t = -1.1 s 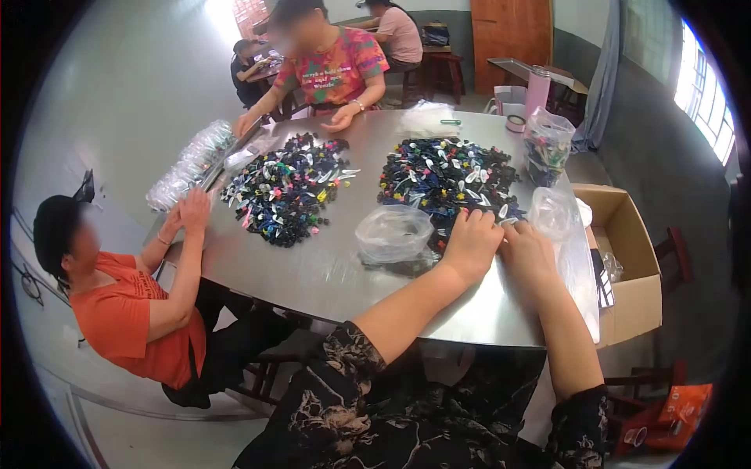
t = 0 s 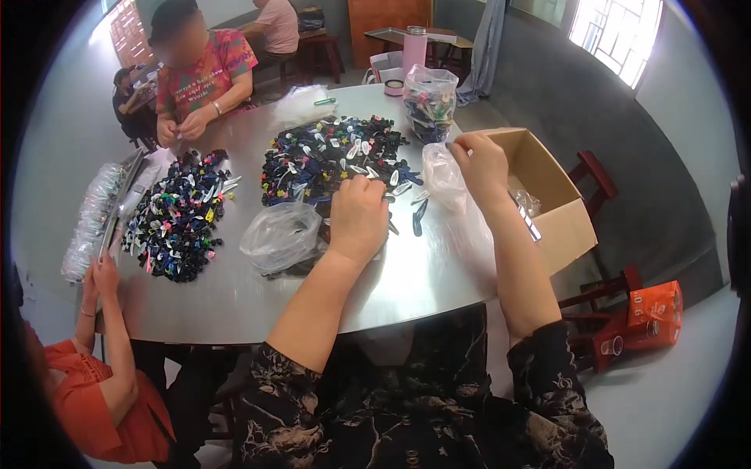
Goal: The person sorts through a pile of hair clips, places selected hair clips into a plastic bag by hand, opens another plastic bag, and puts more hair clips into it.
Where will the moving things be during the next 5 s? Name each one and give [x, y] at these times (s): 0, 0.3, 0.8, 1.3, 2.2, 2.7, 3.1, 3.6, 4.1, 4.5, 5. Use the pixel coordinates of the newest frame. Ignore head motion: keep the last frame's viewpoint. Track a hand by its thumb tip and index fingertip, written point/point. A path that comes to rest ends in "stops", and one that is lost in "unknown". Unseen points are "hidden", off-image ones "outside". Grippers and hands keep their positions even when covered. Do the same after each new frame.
dark blue snap hair clip: [449, 147] [451, 156] [453, 173] [453, 173] hidden hidden hidden hidden hidden hidden hidden
blue snap hair clip with silver underside: [400, 189] [400, 189] [400, 189] [400, 189] [400, 189] [397, 196] [399, 197] [394, 198] [399, 206] [396, 205] [426, 166]
left hand: [384, 200]/[380, 190] [423, 234]/[408, 223] [399, 223]/[397, 222] [427, 224]/[428, 179] [455, 384]/[467, 299] [460, 401]/[481, 324] [464, 416]/[491, 345] [464, 443]/[499, 380] [471, 430]/[512, 374] [439, 313]/[442, 293] [409, 204]/[405, 206]
right hand: [454, 144]/[459, 141] [429, 181]/[428, 178] [407, 215]/[406, 212] [408, 210]/[403, 205] [415, 196]/[409, 185] [406, 201]/[403, 194] [404, 204]/[405, 199] [399, 209]/[402, 203] [404, 210]/[404, 206] [404, 213]/[399, 205] [431, 172]/[427, 165]

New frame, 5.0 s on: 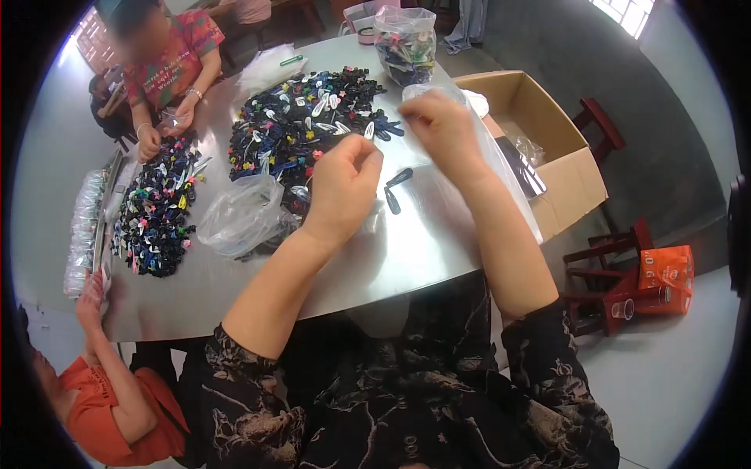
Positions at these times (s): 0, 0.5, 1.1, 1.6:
blue snap hair clip with silver underside: [402, 114] [420, 108] [432, 118] [432, 118]
left hand: [379, 160]/[377, 163] [394, 198]/[388, 191] [383, 201]/[385, 194] [382, 201]/[387, 192]
right hand: [407, 119]/[401, 112] [419, 112]/[416, 101] [369, 145]/[367, 139] [365, 143]/[364, 137]

